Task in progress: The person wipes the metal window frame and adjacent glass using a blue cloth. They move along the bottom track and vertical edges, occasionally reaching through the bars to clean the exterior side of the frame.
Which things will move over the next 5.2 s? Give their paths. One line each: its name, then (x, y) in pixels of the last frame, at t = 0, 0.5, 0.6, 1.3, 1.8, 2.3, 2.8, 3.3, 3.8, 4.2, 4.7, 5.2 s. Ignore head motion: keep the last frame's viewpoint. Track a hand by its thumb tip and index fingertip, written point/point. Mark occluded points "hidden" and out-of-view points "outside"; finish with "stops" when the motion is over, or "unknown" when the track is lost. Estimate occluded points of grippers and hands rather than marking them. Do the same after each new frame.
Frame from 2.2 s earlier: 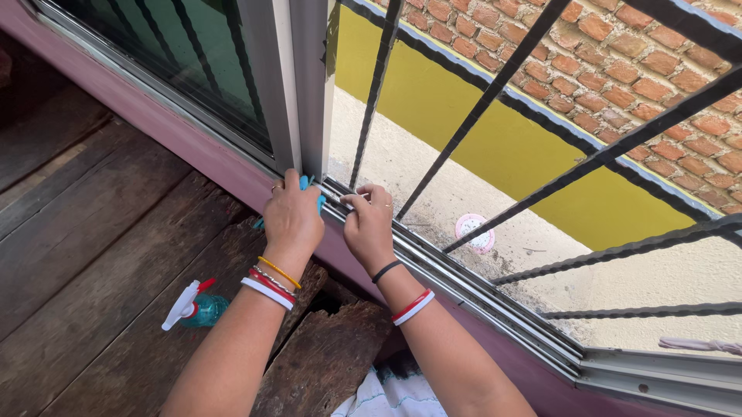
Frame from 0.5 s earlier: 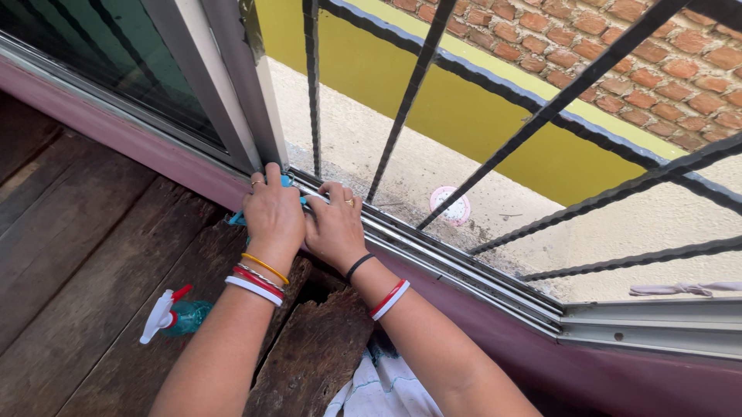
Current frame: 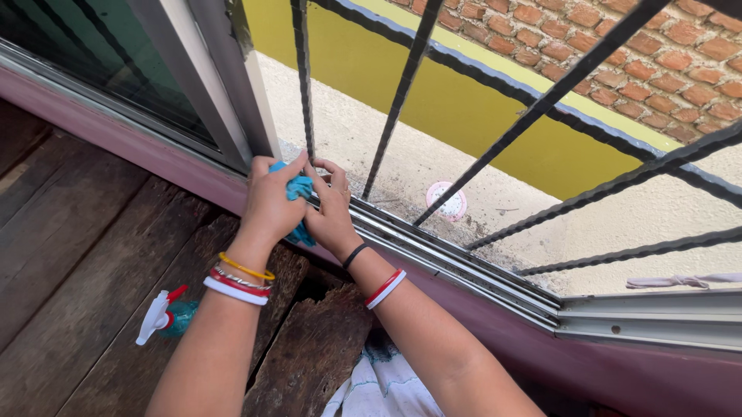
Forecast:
blue cloth: (297, 191) (273, 186) (278, 187) (288, 191) (267, 178) (284, 187) (304, 186) (282, 192) (295, 168) (339, 194) (294, 187) (301, 195)
left hand: (298, 195)/(308, 155) (283, 201)/(288, 192) (287, 199)/(290, 193) (288, 211)/(293, 165) (271, 192)/(270, 166) (292, 207)/(303, 196) (302, 201)/(318, 161) (295, 209)/(303, 204) (302, 178)/(276, 150) (350, 208)/(341, 198) (288, 205)/(291, 176) (278, 200)/(305, 194)
right hand: (301, 202)/(301, 164) (313, 211)/(307, 200) (312, 212)/(305, 202) (312, 207)/(303, 181) (324, 204)/(318, 202) (320, 210)/(310, 201) (309, 199)/(309, 166) (322, 221)/(313, 210) (327, 203)/(331, 194) (358, 201)/(360, 207) (370, 222)/(367, 228) (402, 243)/(400, 243)

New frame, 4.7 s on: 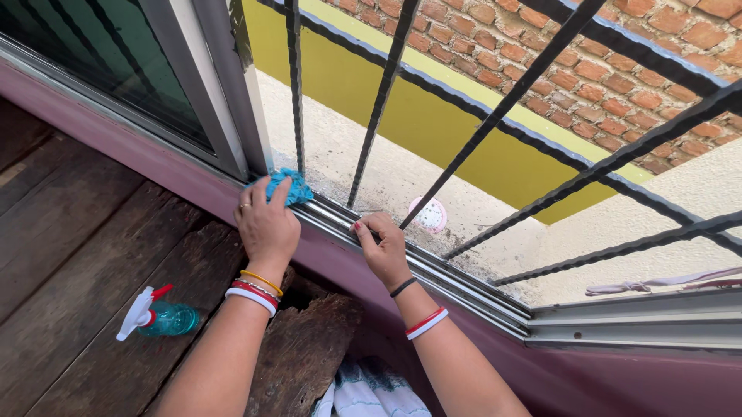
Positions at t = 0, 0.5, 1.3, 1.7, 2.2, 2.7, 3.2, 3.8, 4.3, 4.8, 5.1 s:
blue cloth: (289, 189) (295, 196) (315, 203) (389, 245) (395, 240) (503, 287) (541, 305) (527, 294) (539, 301) (498, 283) (489, 278)
left hand: (282, 206)/(286, 179) (274, 200)/(299, 195) (300, 207)/(321, 200) (393, 268)/(405, 244) (381, 249)/(402, 244) (502, 308)/(521, 299) (533, 327)/(552, 310) (517, 317)/(528, 305) (530, 326)/(548, 312) (489, 296)/(510, 281) (469, 289)/(493, 283)
right hand: (359, 224)/(356, 231) (389, 245)/(387, 245) (434, 263)/(432, 259) (444, 269)/(445, 268) (494, 279)/(494, 276) (529, 307)/(533, 294) (545, 337)/(554, 320) (523, 317)/(534, 301) (539, 333)/(559, 305) (524, 319)/(526, 299) (507, 316)/(503, 293)

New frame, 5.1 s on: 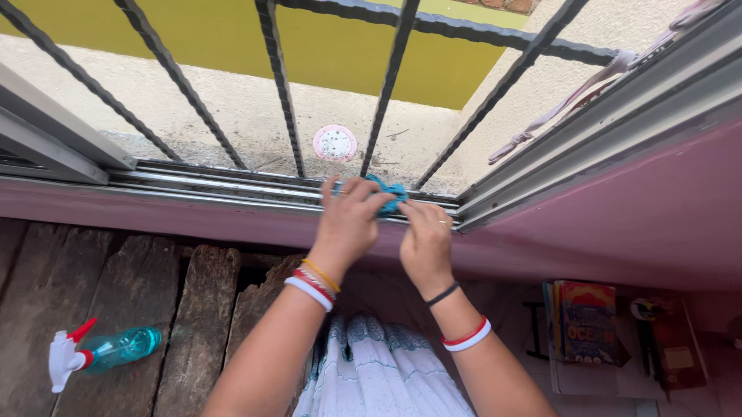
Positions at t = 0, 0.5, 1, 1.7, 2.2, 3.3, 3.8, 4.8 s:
blue cloth: (385, 196) (270, 185) (206, 178) (151, 175) (182, 182) (180, 182) (177, 171) (166, 183)
left hand: (370, 214)/(390, 199) (262, 203)/(275, 183) (199, 201)/(217, 186) (151, 195)/(157, 175) (172, 182)/(172, 165) (159, 190)/(144, 169) (175, 195)/(148, 143) (178, 198)/(165, 202)
right hand: (413, 226)/(402, 205) (378, 217)/(371, 202) (297, 209)/(285, 196) (277, 196)/(269, 196) (272, 201)/(265, 195) (197, 202)/(196, 181) (192, 174)/(186, 162) (215, 199)/(201, 173)

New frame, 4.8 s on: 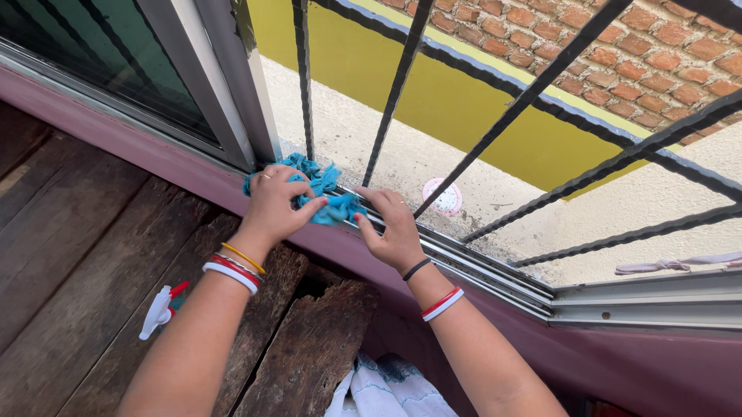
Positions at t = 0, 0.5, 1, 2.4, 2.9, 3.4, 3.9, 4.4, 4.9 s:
blue cloth: (315, 189) (310, 179) (305, 181) (343, 193) (323, 186) (294, 185) (356, 208) (322, 189) (407, 236)
left hand: (320, 204)/(308, 204) (311, 201)/(314, 189) (295, 197)/(302, 180) (332, 209)/(346, 201) (311, 196)/(324, 183) (274, 185)/(290, 174) (349, 217)/(363, 207) (304, 201)/(320, 189) (392, 238)/(409, 222)
right hand: (360, 219)/(357, 192) (340, 206)/(346, 201) (344, 206)/(344, 202) (380, 219)/(379, 214) (381, 219)/(379, 218) (379, 218)/(377, 219) (382, 214)/(381, 214) (429, 232)/(425, 232) (429, 229)/(428, 227)

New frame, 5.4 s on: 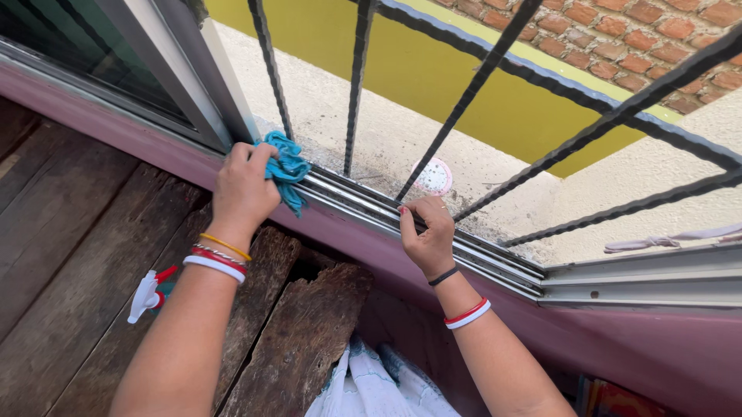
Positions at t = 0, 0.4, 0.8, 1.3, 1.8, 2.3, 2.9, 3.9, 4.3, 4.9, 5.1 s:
blue cloth: (284, 166) (354, 195) (309, 173) (342, 191) (302, 167) (280, 156) (284, 174) (290, 171) (327, 192) (307, 177) (364, 207)
left hand: (266, 179)/(274, 155) (346, 207)/(352, 189) (290, 180)/(285, 143) (322, 191)/(333, 175) (304, 197)/(308, 175) (279, 167)/(291, 165) (273, 181)/(283, 171) (284, 175)/(293, 172) (348, 203)/(360, 198) (314, 190)/(316, 184) (367, 217)/(372, 211)

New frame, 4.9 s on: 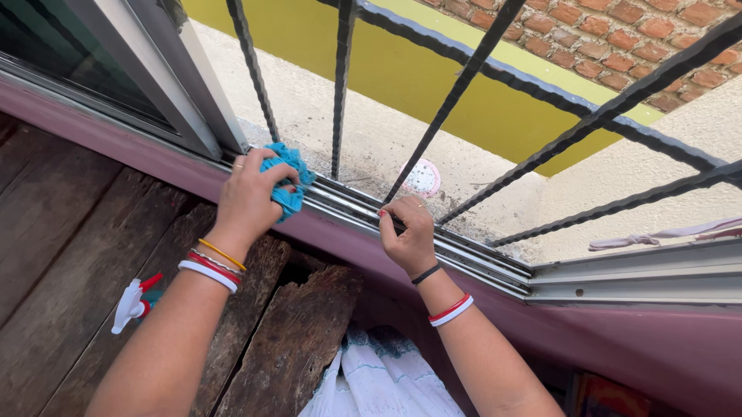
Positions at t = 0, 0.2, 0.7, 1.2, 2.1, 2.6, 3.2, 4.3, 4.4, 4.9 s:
blue cloth: (286, 178) (345, 207) (337, 197) (405, 229) (376, 207) (394, 208) (380, 206) (455, 251) (472, 253) (485, 258)
left hand: (294, 191)/(296, 185) (348, 217)/(353, 211) (344, 202)/(335, 177) (396, 234)/(410, 205) (392, 238)/(397, 236) (397, 231)/(412, 214) (391, 239)/(398, 232) (455, 269)/(464, 246) (472, 275)/(486, 250) (472, 276)/(489, 250)
right hand: (385, 213)/(385, 218) (387, 215)/(386, 217) (424, 223)/(422, 222) (460, 250)/(458, 248) (418, 250)/(412, 236) (415, 241)/(415, 214) (419, 253)/(413, 236) (478, 249)/(471, 238) (494, 253)/(490, 241) (523, 282)/(517, 262)

